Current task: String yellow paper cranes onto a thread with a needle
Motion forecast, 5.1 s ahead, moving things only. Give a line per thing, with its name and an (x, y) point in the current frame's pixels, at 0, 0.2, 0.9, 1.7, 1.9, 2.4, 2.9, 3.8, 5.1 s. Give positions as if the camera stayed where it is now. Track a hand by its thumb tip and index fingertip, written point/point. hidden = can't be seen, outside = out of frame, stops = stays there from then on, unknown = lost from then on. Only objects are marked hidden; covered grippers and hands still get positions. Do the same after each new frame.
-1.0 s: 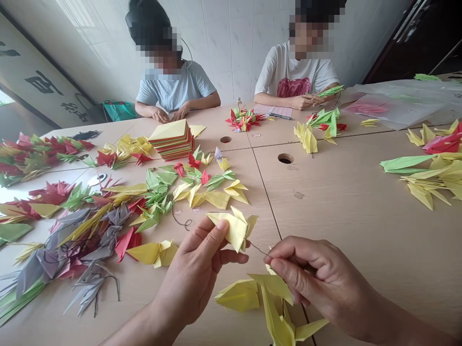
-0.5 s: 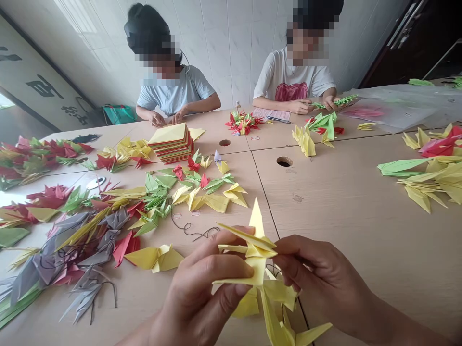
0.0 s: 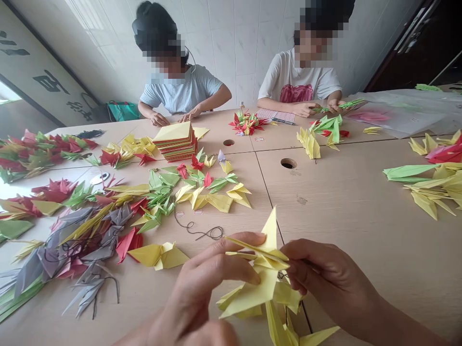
yellow paper crane: (264, 261) (259, 266) (257, 268) (266, 266) (270, 263) (235, 200) (207, 180) (213, 180) (205, 179)
yellow paper crane: (286, 296) (286, 296) (286, 296) (280, 297) (278, 297) (271, 299) (218, 266) stops
needle with dark thread: hidden hidden hidden hidden hidden (258, 231) hidden hidden (225, 196)
left hand: (234, 305)/(259, 289) (247, 267)/(254, 277) (250, 266)/(256, 263) (267, 284)/(270, 250) (267, 265)/(275, 251) (225, 185)/(236, 186) (202, 166)/(206, 174) (210, 170)/(218, 178) (202, 173)/(205, 177)
right hand: (282, 259)/(277, 276) (277, 266)/(274, 283) (274, 266)/(270, 279) (268, 274)/(275, 285) (268, 271)/(281, 286) (239, 216)/(247, 230) (208, 189)/(221, 208) (228, 193)/(223, 202) (224, 193)/(224, 200)

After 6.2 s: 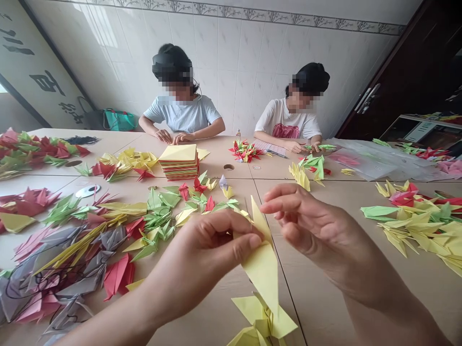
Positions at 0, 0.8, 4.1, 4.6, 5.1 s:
yellow paper crane: (261, 252) (261, 260) hidden hidden (278, 299)
yellow paper crane: (260, 315) (260, 315) (259, 270) (247, 273) (247, 273)
needle with dark thread: hidden (256, 240) hidden hidden (335, 208)
left hand: (264, 234)/(261, 249) (258, 251)/(257, 257) (236, 273)/(253, 259) outside/(255, 324) outside/(235, 336)
right hand: (269, 233)/(259, 219) (261, 236)/(265, 249) unknown

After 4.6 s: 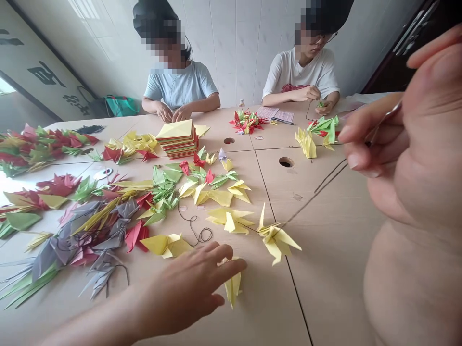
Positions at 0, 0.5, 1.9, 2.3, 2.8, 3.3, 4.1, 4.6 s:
yellow paper crane: (232, 285) (234, 277) (218, 279) (192, 189) (196, 200) (194, 203) (208, 215) (212, 209)
needle with dark thread: hidden (306, 154) (269, 145) (233, 182) (228, 187) (224, 192) hidden hidden
left hand: (219, 288)/(246, 268) (226, 287)/(230, 276) (219, 293)/(230, 281) (193, 180)/(211, 179) (207, 208)/(208, 202) (207, 210)/(203, 201) (196, 222)/(202, 222) (198, 234)/(202, 236)

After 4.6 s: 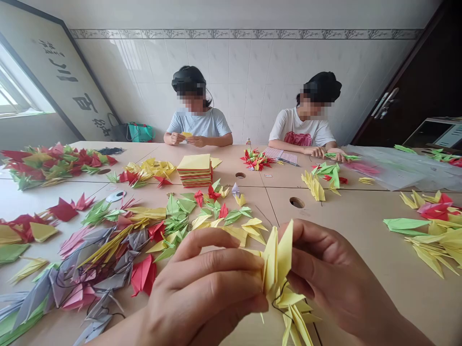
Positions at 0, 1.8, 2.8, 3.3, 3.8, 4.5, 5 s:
yellow paper crane: (274, 261) (231, 227) (262, 277) (253, 264) (262, 252) (275, 258) (281, 288)
left hand: (254, 285)/(263, 289) (239, 254)/(249, 223) (249, 290)/(270, 273) (252, 307)/(272, 281) (250, 276)/(277, 264) (255, 299)/(282, 275) unknown
right hand: (280, 249)/(282, 256) (296, 241)/(285, 222) (265, 317)/(274, 306) unknown

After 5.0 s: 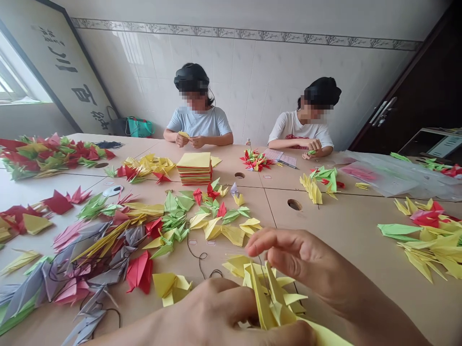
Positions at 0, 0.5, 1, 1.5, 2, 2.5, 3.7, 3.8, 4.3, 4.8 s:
yellow paper crane: hidden hidden hidden (311, 334) (292, 324) (256, 282) (266, 272) (267, 272) (286, 280) (287, 282)
yellow paper crane: (280, 286) (287, 313) (263, 292) outside (310, 318) (303, 273) (309, 274) (310, 271) (317, 256) (303, 256)
yellow paper crane: (262, 277) (262, 277) (262, 277) (262, 277) (262, 277) (233, 271) (235, 269) (239, 270) (249, 274) (263, 272)
yellow paper crane: (237, 265) (237, 265) (237, 265) (237, 265) (243, 280) hidden (210, 273) (212, 275) (225, 276) (225, 277)
needle with dark thread: hidden (288, 229) (387, 188) (350, 221) (309, 276) (321, 271) hidden hidden hidden hidden
right hand: (266, 253)/(253, 259) (292, 208)/(292, 223) (370, 203)/(377, 199) (349, 226)/(350, 219) (306, 302)/(296, 285) (310, 272)/(317, 287) (293, 275)/(287, 257) (282, 275)/(276, 266) (275, 288)/(277, 275) (283, 276)/(286, 295)

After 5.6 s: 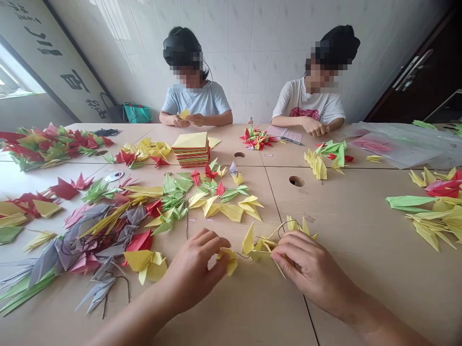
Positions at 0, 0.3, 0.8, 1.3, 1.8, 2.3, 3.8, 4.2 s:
yellow paper crane: (277, 252) (278, 253) (277, 253) (287, 250) stops
yellow paper crane: (297, 229) (297, 229) (297, 229) (301, 231) (301, 230) (319, 224) (309, 235) (309, 235)
yellow paper crane: (253, 245) (255, 246) (251, 254) (256, 254) (256, 247) stops
yellow paper crane: (227, 259) (233, 272) (232, 277) (231, 273) (230, 272) (219, 259) (204, 239) (207, 241)
needle with dark thread: hidden hidden hidden (311, 218) (316, 206) (333, 207) (345, 226) (340, 231)
left hand: (225, 253)/(231, 250) (244, 291)/(244, 249) (243, 291)/(252, 260) (234, 275)/(246, 267) (232, 270)/(249, 259) (221, 248)/(233, 250) (222, 236)/(217, 231) (224, 237)/(219, 239)
right hand: (278, 252)/(277, 265) (277, 252)/(277, 266) (279, 256)/(275, 256) (311, 232)/(307, 237) (313, 223)/(306, 225) (332, 216)/(340, 231) (338, 212)/(343, 216) (288, 294)/(284, 306)

